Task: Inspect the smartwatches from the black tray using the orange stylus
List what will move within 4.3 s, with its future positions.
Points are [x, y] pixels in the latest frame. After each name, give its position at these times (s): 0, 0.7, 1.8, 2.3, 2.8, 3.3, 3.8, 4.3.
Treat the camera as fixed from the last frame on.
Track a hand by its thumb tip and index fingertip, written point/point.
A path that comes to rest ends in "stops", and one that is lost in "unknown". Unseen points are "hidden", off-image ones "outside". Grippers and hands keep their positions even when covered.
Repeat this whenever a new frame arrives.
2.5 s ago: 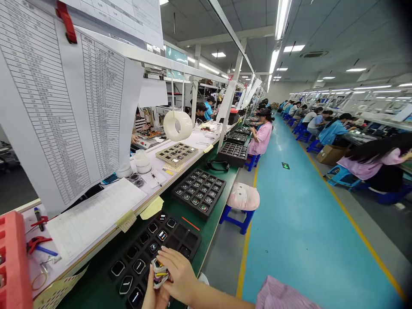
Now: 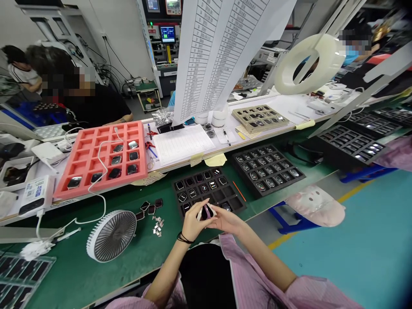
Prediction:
stack of smartwatches: [206, 212] [211, 223] [214, 228] [217, 222] [214, 220] [212, 221] [212, 225] [212, 229]
smartwatch with black screen: hidden hidden hidden hidden hidden [199, 224] [203, 227] [204, 232]
left hand: [214, 219]/[209, 201] [219, 231]/[217, 214] [209, 233]/[204, 210] [194, 228]/[195, 221] [195, 230]/[196, 219] [206, 230]/[206, 215] [213, 237]/[213, 217] [215, 240]/[213, 222]
right hand: [208, 205]/[205, 210] [206, 224]/[207, 219] [211, 231]/[208, 224] [213, 222]/[210, 218] [209, 219]/[207, 217] [210, 219]/[210, 218] [210, 228]/[209, 222] [208, 235]/[208, 228]

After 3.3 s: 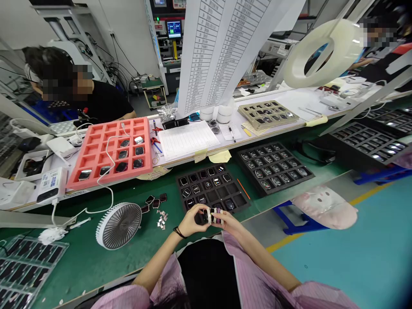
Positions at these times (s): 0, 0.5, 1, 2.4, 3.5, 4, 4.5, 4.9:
stack of smartwatches: [214, 215] [214, 219] [214, 223] [216, 217] [220, 213] stops
smartwatch with black screen: [202, 218] [205, 220] [206, 226] [210, 217] [202, 223] [199, 223] [197, 216] hidden
left hand: [208, 224]/[209, 210] [215, 231]/[215, 212] [217, 234]/[216, 216] [215, 238]/[214, 211] [202, 214]/[205, 214] [199, 217]/[201, 214] stops
right hand: [212, 214]/[213, 213] [212, 222]/[212, 217] [210, 228]/[210, 222] [208, 225]/[209, 218] [214, 214]/[211, 211] [216, 214]/[214, 211] stops

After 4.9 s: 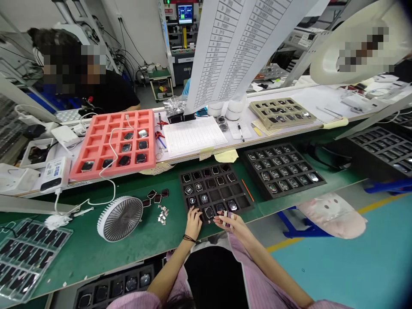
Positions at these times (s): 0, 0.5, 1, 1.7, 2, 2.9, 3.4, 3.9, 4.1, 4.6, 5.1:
stack of smartwatches: [226, 217] [227, 221] [228, 220] [228, 221] [228, 220] [219, 195] [229, 191] [235, 187] [234, 186] [236, 185] hidden
left hand: [199, 218]/[204, 214] [198, 217]/[203, 209] [197, 219]/[206, 209] [197, 218]/[205, 209] [197, 217]/[205, 210] [197, 217]/[205, 210] [196, 217]/[205, 210] [197, 217]/[205, 210] [196, 217]/[205, 210] [197, 217]/[205, 210] [189, 222]/[195, 214]
right hand: [220, 216]/[219, 213] [220, 219]/[219, 216] [221, 219]/[220, 216] [221, 220]/[220, 216] [222, 219]/[220, 216] [217, 188]/[216, 188] [227, 185]/[225, 186] [232, 181]/[231, 180] [231, 181]/[231, 180] [232, 180]/[233, 178] [221, 189]/[222, 186]

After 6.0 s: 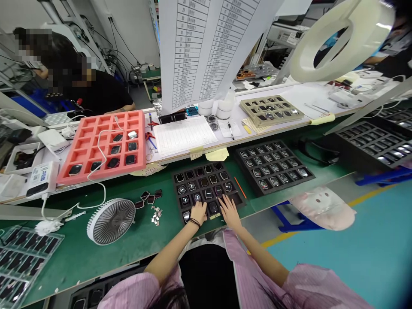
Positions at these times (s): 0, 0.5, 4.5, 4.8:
left hand: [207, 215]/[205, 207] [219, 210]/[218, 202] unknown
right hand: [222, 207]/[217, 198] [229, 218]/[225, 207] unknown

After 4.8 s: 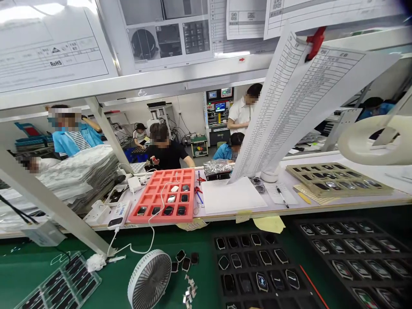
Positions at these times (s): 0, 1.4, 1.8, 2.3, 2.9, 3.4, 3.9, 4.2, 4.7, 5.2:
orange stylus: [313, 286] [313, 286] [313, 286] [313, 286] [313, 286] [313, 286] [316, 283] [316, 284] [324, 285] [316, 272]
stack of smartwatches: hidden outside outside outside [285, 282] [283, 280] hidden hidden hidden hidden

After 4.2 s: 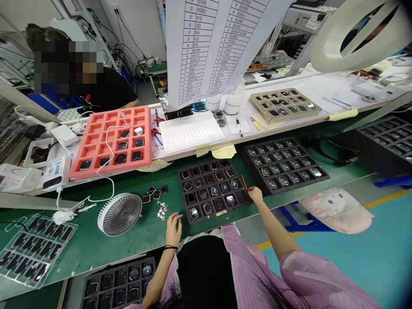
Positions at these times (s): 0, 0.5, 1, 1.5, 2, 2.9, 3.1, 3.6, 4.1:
orange stylus: [245, 184] [249, 184] [247, 179] [203, 203] [194, 202] [189, 179] [189, 177] [188, 178] [187, 183]
purple smartwatch: [205, 168] [205, 168] [205, 168] [205, 168] [204, 169] [196, 173] [195, 173] [193, 174] [192, 179]
left hand: [179, 220]/[182, 217] [179, 220]/[183, 217] [181, 217]/[185, 215] [200, 207]/[205, 204] [190, 206]/[195, 208] [186, 181]/[191, 190] [187, 178]/[191, 189] [185, 180]/[190, 191] [184, 184]/[190, 195]
right hand: [246, 188]/[247, 187] [247, 188]/[249, 187] [247, 179]/[245, 179] [202, 201]/[197, 203] [201, 168]/[201, 165] [191, 165]/[191, 168] [188, 165]/[190, 170] [186, 165]/[191, 170] [184, 170]/[189, 177]

